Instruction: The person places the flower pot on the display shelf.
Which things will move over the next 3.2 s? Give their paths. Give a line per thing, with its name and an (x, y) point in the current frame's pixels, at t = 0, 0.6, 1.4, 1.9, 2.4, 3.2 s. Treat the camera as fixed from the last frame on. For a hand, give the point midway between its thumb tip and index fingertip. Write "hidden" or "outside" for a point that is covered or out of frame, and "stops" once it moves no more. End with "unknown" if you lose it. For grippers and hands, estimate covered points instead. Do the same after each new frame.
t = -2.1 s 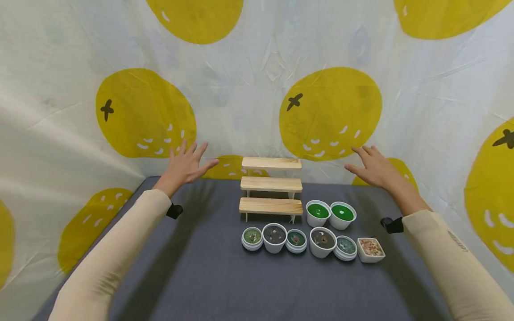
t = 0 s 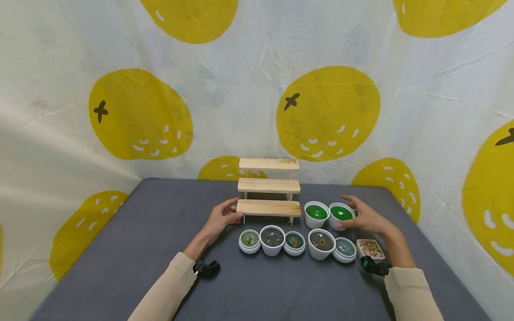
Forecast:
round white pot with bright green filling: (341, 217) (342, 216) (345, 205) (338, 198) (325, 186) (295, 161)
right hand: (345, 211) (345, 212) (348, 202) (342, 194) (328, 181) (296, 159)

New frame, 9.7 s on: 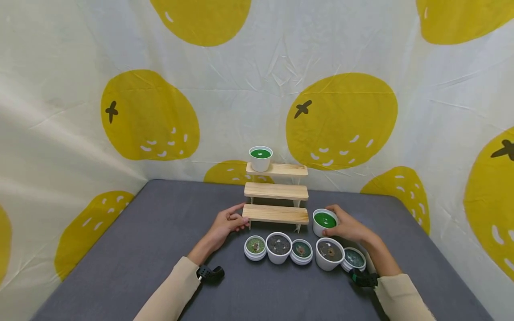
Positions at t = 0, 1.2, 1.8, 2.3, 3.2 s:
round white pot with bright green filling: (324, 223) (329, 214) (328, 209) (328, 206) (319, 185)
right hand: (330, 222) (332, 212) (332, 206) (332, 202) (323, 181)

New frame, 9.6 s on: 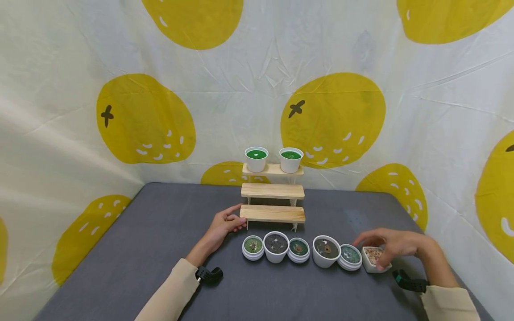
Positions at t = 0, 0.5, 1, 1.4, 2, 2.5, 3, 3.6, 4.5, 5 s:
square white pot with pebbles: (375, 259) (372, 254) (369, 248) (368, 247) (368, 246) (369, 243) (368, 236) (363, 228) (356, 217) (348, 212)
right hand: (373, 259) (373, 257) (371, 251) (369, 247) (371, 248) (371, 244) (370, 237) (366, 228) (356, 216) (349, 211)

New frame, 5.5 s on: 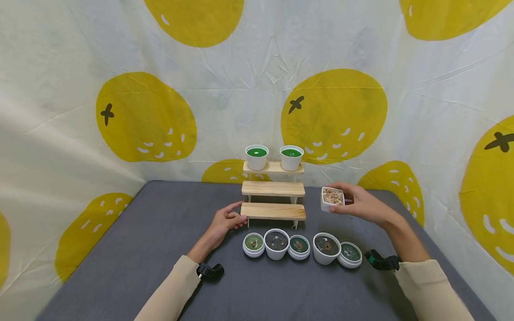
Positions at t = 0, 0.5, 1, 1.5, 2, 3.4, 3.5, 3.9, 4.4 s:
square white pot with pebbles: (333, 200) (315, 189) (299, 183) (281, 181) (269, 183) (256, 182) stops
right hand: (333, 199) (315, 189) (299, 183) (282, 181) (270, 184) (259, 182) stops

